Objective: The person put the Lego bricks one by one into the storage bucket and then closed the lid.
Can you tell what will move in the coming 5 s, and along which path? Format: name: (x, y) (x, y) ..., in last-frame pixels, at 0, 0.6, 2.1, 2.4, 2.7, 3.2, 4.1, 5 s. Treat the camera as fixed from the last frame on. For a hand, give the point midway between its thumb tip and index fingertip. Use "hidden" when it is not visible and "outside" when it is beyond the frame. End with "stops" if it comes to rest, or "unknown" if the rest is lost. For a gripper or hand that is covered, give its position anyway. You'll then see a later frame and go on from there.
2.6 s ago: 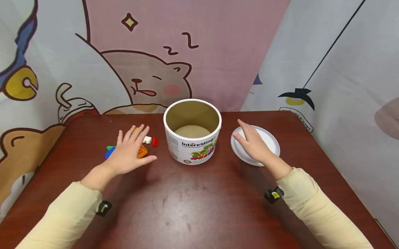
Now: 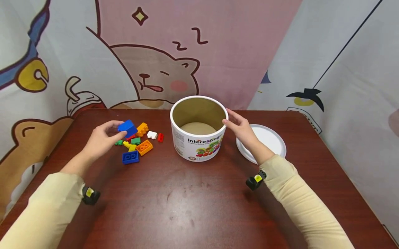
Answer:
tall blue Lego brick: (127, 129) (147, 114) hidden (191, 129) stops
wide blue Lego brick: (131, 158) (131, 158) (131, 158) (131, 158) (131, 158) (131, 158) (130, 157) (131, 133)
left hand: (129, 128) (150, 113) (196, 110) (173, 111) (150, 120) (134, 138) (133, 157) (134, 133)

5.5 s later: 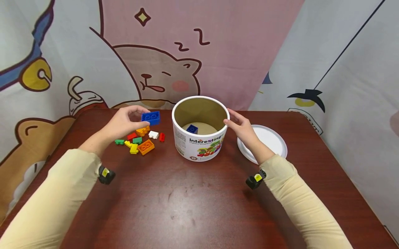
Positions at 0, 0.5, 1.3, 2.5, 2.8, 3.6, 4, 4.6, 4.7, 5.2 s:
wide blue Lego brick: (151, 118) (178, 109) (208, 133) stops
thin green Lego brick: (119, 142) (119, 142) (119, 142) (119, 142) (119, 142) (117, 139) (119, 129) (140, 106) (145, 103) (179, 100)
left hand: (153, 118) (180, 109) (203, 111) (126, 134) (126, 138) (122, 140) (123, 130) (146, 107) (151, 105) (185, 101)

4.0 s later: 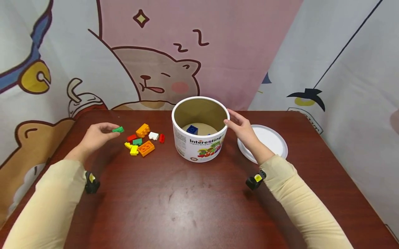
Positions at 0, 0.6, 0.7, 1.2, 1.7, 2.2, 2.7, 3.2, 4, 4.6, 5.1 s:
thin green Lego brick: (118, 130) (139, 107) (145, 105) (179, 101) (204, 111) hidden hidden hidden hidden hidden hidden
thin yellow Lego brick: (128, 145) (128, 145) (128, 145) (128, 145) (128, 145) (128, 145) (128, 145) (128, 145) (128, 146) (125, 143) (129, 129)
left hand: (123, 131) (145, 108) (151, 106) (184, 102) (208, 111) (189, 102) (152, 114) (133, 136) (133, 146) (131, 145) (136, 130)

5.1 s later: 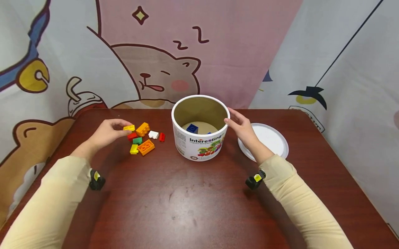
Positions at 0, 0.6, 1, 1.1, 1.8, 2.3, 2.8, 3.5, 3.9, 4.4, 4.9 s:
thin yellow Lego brick: (129, 128) (148, 110) (168, 105) (173, 104) (197, 109) hidden hidden hidden hidden hidden hidden
long red Lego brick: (132, 136) (132, 136) (132, 136) (132, 136) (132, 136) (132, 136) (132, 136) (132, 136) (132, 136) (130, 132) (135, 123)
left hand: (136, 129) (155, 111) (176, 106) (180, 106) (202, 109) (178, 102) (144, 112) (135, 132) (136, 137) (134, 133) (139, 122)

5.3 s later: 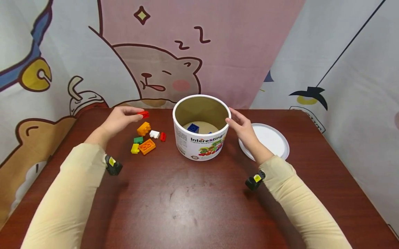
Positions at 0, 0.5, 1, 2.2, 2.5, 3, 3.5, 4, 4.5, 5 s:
long red Lego brick: (144, 114) (162, 107) (190, 107) hidden hidden hidden hidden hidden hidden hidden
chunky green Lego brick: (138, 140) (138, 140) (138, 140) (138, 140) (138, 140) (138, 140) (140, 139) (136, 134) (135, 125) (145, 113)
left hand: (147, 114) (166, 107) (194, 106) (150, 118) (141, 129) (141, 139) (144, 141) (141, 135) (140, 124) (149, 112)

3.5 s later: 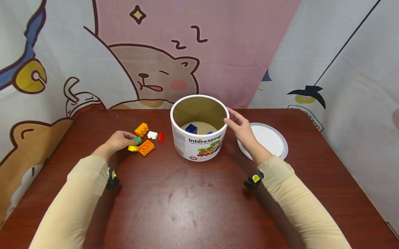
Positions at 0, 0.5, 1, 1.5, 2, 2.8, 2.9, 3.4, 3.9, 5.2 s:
chunky green Lego brick: (137, 140) (134, 135) (132, 126) (142, 114) (165, 106) (196, 108) (199, 114) hidden hidden hidden
left hand: (142, 142) (138, 136) (137, 125) (146, 113) (169, 103) (201, 107) (201, 107) (169, 106) (137, 131) (134, 148)

